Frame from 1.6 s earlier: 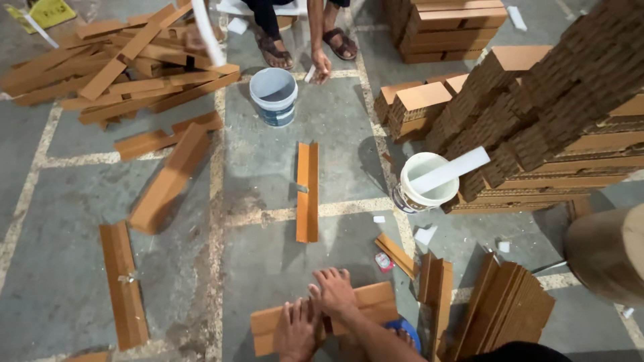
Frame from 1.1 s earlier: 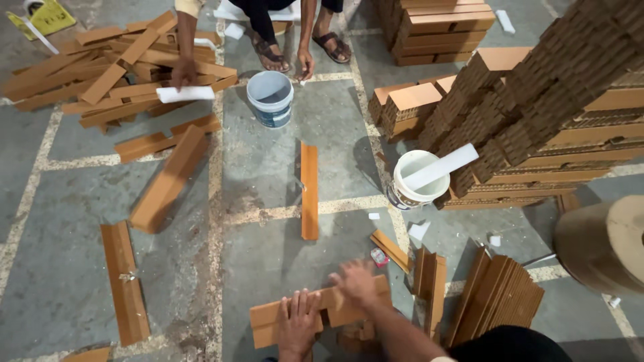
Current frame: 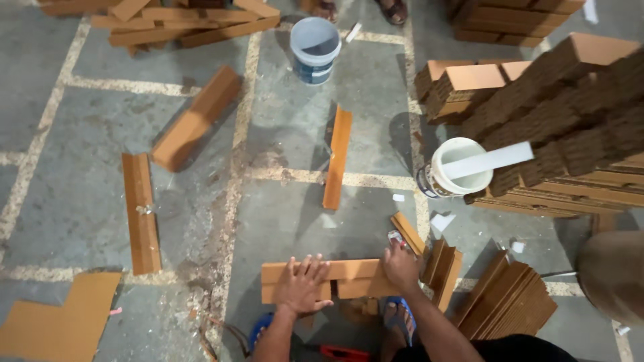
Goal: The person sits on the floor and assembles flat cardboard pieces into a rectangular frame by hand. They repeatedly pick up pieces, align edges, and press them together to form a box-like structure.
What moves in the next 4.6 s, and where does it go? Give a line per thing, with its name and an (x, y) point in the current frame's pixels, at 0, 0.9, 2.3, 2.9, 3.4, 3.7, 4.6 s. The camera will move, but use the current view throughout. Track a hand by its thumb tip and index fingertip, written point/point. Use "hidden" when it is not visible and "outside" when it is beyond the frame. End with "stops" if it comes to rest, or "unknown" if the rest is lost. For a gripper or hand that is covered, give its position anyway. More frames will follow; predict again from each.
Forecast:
flat stack of cardboard pieces: (330, 280) (326, 278) (339, 270) stops
notched folded cardboard strip: (337, 159) (337, 157) (298, 232) (317, 231) (391, 270) (370, 296) (357, 315)
left hand: (332, 304)/(326, 262) (337, 301)/(328, 261) (352, 288)/(345, 274) (357, 292)/(349, 281) (385, 332)/(371, 285) (363, 308)/(350, 250) (348, 293)/(346, 272)
right hand: (387, 250)/(393, 240) (325, 194)/(337, 195) (353, 320)/(346, 293) (352, 317)/(350, 278) (385, 299)/(396, 245) (368, 312)/(374, 263) (351, 318)/(351, 292)

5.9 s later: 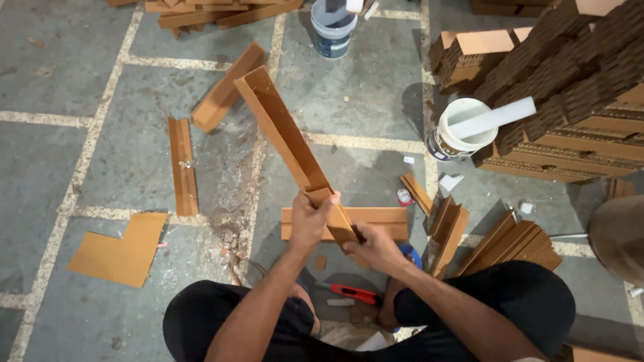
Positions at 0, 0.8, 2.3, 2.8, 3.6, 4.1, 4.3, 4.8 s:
notched folded cardboard strip: (305, 171) (347, 204) (347, 228) (345, 220) hidden hidden hidden hidden
left hand: (335, 196)/(329, 193) (334, 203)/(349, 206) (323, 221)/(307, 193) (329, 237)/(335, 199) (330, 238)/(335, 208) (315, 217)/(298, 204) (296, 229)/(281, 225) (294, 230)/(285, 227)
right hand: (344, 247)/(343, 235) (378, 211)/(389, 185) (362, 245)/(357, 221) (354, 237)/(355, 213) (352, 238)/(351, 198) (391, 223)/(411, 211) (401, 232)/(418, 224) (398, 232)/(411, 225)

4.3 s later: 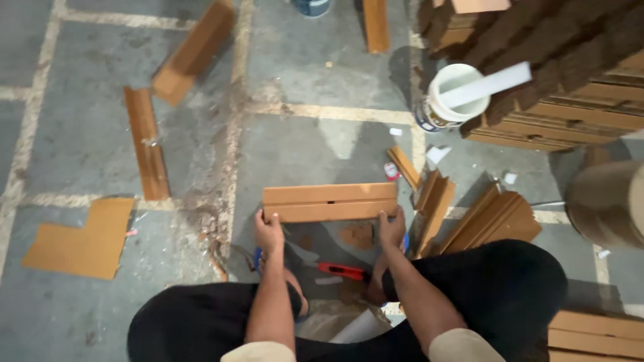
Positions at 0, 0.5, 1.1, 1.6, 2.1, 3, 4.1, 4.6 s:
left hand: (275, 215)/(259, 210) (273, 216)/(263, 212) (319, 230)/(315, 186) (315, 226)/(318, 185) (317, 225)/(316, 183) (273, 213)/(261, 214) (311, 216)/(315, 186) (340, 221)/(326, 185)
right hand: (383, 212)/(399, 204) (380, 212)/(392, 205) (336, 227)/(337, 186) (339, 216)/(337, 179) (360, 218)/(364, 178) (375, 207)/(389, 197) (348, 222)/(349, 182) (347, 222)/(347, 183)

